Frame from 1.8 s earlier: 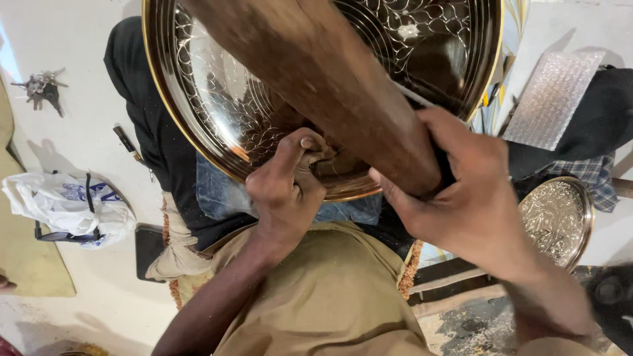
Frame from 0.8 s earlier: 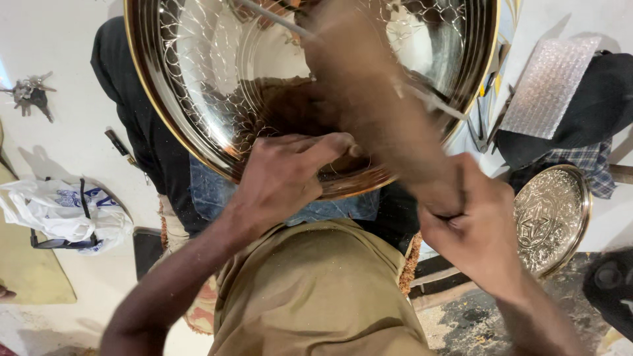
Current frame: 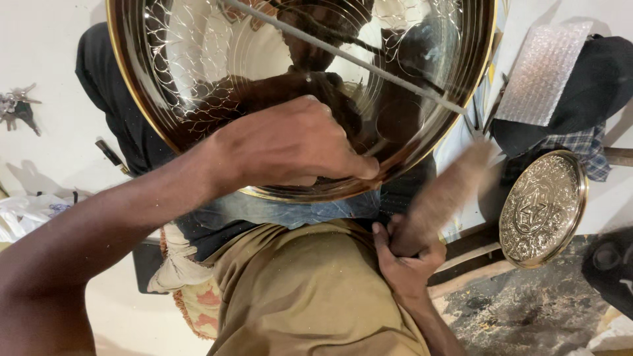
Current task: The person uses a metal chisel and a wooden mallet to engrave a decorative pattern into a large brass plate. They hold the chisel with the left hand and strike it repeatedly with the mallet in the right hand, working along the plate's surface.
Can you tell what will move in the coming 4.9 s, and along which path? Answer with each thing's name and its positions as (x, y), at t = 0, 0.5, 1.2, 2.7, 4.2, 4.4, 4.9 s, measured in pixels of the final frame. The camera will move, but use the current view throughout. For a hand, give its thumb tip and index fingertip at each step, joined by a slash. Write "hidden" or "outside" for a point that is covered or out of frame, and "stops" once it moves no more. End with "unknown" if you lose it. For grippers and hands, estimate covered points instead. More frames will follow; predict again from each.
wooden mallet stick: (445, 196) (395, 157) (313, 83) (273, 133) (472, 198) (406, 163) (386, 80)
small metal chisel: (364, 176) (349, 159) (323, 150) hidden (359, 168) (362, 158) (335, 141)
left hand: (340, 160)/(376, 163) (324, 157)/(350, 153) (295, 174)/(317, 141) (297, 162)/(292, 168) (359, 153)/(379, 152) (322, 142)/(358, 144) (298, 163)/(323, 133)
right hand: (383, 223)/(397, 221) (403, 216)/(418, 207) (418, 192)/(419, 149) (416, 185)/(421, 142) (390, 225)/(404, 213) (405, 228)/(417, 207) (416, 184)/(426, 140)

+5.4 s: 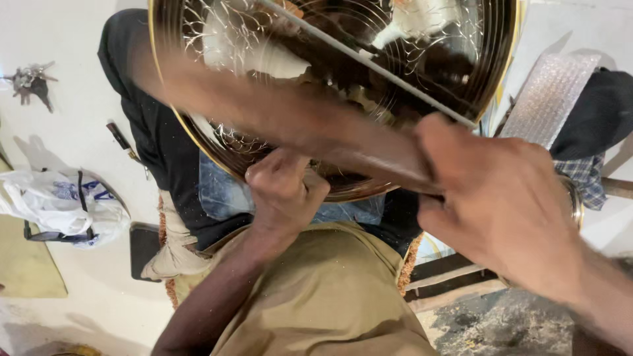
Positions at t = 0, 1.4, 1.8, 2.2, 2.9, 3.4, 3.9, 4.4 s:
wooden mallet stick: (292, 119) (389, 97) (481, 225) (402, 172) (363, 94) (419, 133) (296, 80) (292, 126)
small metal chisel: hidden (359, 137) (368, 176) (357, 156) (296, 128) (328, 151) (320, 153) hidden
left hand: (305, 171)/(312, 144) (312, 149)/(348, 131) (348, 140)/(366, 149) (339, 153)/(354, 148) (292, 130)/(297, 118) (309, 160)/(333, 136) (301, 167)/(316, 144) (302, 167)/(323, 152)
right hand: (433, 193)/(432, 163) (411, 203)/(425, 184) (387, 240)/(400, 244) (396, 235)/(412, 223) (407, 201)/(415, 182) (401, 222)/(427, 209) (414, 186)/(423, 140) (418, 197)/(422, 169)

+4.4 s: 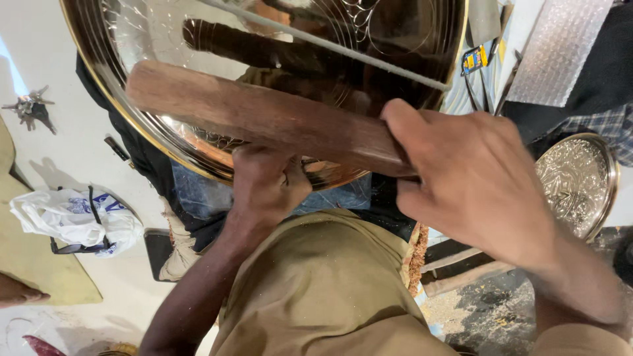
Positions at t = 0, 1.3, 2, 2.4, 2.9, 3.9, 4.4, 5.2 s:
wooden mallet stick: (272, 117) (328, 117) (400, 106) (507, 134) (525, 167) (413, 164) (499, 188) (469, 59)
small metal chisel: hidden (321, 159) (310, 121) (380, 114) (389, 142) (357, 156) (369, 140) (363, 105)
left hand: (290, 157)/(308, 140) (293, 173)/(331, 134) (323, 131)/(340, 116) (340, 120)/(393, 99) (368, 113)/(417, 129) (355, 159)/(403, 191) (330, 121)/(387, 138) (319, 114)/(351, 97)
right hand: (414, 175)/(413, 144) (415, 202)/(424, 163) (386, 205)/(400, 185) (383, 209)/(403, 201) (397, 191)/(415, 189) (385, 178)/(393, 180) (388, 188)/(404, 190) (434, 170)/(453, 142)

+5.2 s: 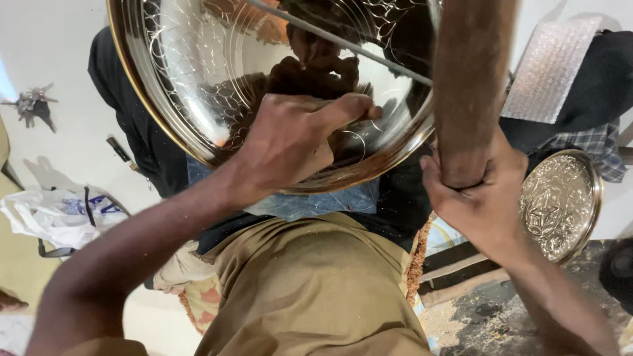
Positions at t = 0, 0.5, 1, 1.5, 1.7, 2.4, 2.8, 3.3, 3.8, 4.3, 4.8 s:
wooden mallet stick: (470, 74) (355, 88) (469, 124) (467, 148) (447, 139) (403, 176) (428, 128) (388, 100) (333, 102) (464, 119) (406, 118)
small metal chisel: (368, 115) (323, 118) (369, 127) (384, 145) (385, 155) (354, 159) (377, 143) (354, 128) (307, 132) (364, 130) (364, 140)
left hand: (324, 121)/(356, 106) (314, 124)/(331, 85) (327, 125)/(379, 105) (355, 130)/(398, 128) (355, 125)/(400, 136) (347, 150)/(379, 164) (338, 127)/(396, 130) (319, 130)/(361, 106) (301, 129)/(315, 111) (318, 135)/(372, 110) (347, 129)/(384, 124)
right hand: (436, 178)/(454, 151) (449, 182)/(461, 147) (390, 205)/(410, 195) (404, 196)/(421, 191) (395, 188)/(415, 184) (385, 200)/(396, 202) (407, 203)/(421, 191) (439, 185)/(451, 167) (439, 188)/(442, 157) (396, 222)/(420, 202) (400, 204)/(421, 188)

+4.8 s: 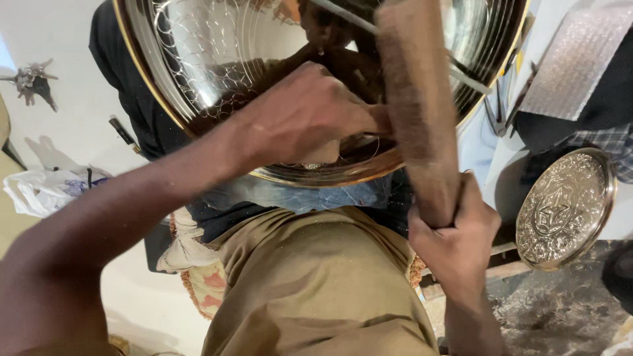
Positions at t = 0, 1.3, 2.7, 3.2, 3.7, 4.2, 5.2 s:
wooden mallet stick: (420, 109) (406, 132) (358, 91) (530, 113) (471, 224) (532, 254) (453, 87)
small metal chisel: (376, 132) (360, 146) (340, 133) (380, 140) (374, 170) (379, 167) (347, 128)
left hand: (359, 119)/(398, 115) (355, 133)/(387, 129) (325, 132)/(356, 106) (351, 127)/(386, 122) (358, 152)/(387, 156) (344, 131)/(385, 148) (312, 139)/(351, 110)
right hand: (409, 198)/(431, 183) (408, 220)/(429, 194) (435, 192)/(444, 162) (422, 171)/(455, 168) (400, 210)/(404, 215) (403, 213)/(417, 221) (411, 177)/(428, 155)

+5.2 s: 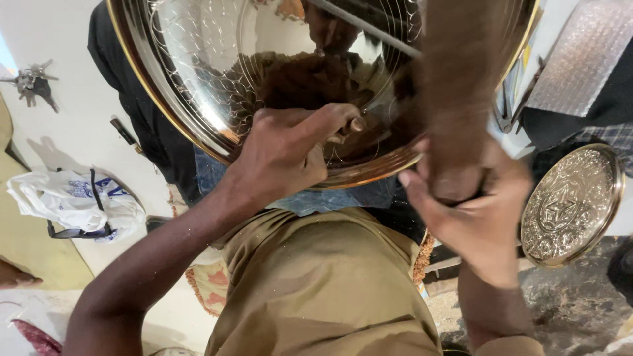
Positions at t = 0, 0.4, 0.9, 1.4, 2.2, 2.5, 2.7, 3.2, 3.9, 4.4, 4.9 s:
wooden mallet stick: (458, 84) (418, 77) (365, 95) (498, 136) (461, 169) (441, 112) (498, 105) (378, 90) (292, 77) (448, 87) (490, 105)
small metal chisel: (349, 128) (362, 128) (347, 139) (372, 158) (338, 131) (360, 134) (367, 141) (334, 134) (315, 141) (322, 134) (355, 151)
left hand: (314, 139)/(353, 110) (316, 137)/(354, 118) (333, 133)/(368, 124) (361, 156)/(371, 152) (318, 136)/(373, 112) (315, 139)/(364, 116) (318, 140)/(366, 130) (301, 151)/(337, 122) (297, 138)/(312, 126) (298, 151)/(324, 123) (317, 160)/(355, 139)
right hand: (414, 176)/(432, 154) (431, 171)/(453, 132) (427, 192)/(444, 162) (417, 202)/(424, 198) (397, 218)/(415, 214) (402, 202)/(427, 191) (416, 196)/(439, 178) (434, 194)/(443, 152) (413, 180)/(416, 148) (411, 167)/(430, 152) (415, 168)/(441, 164)

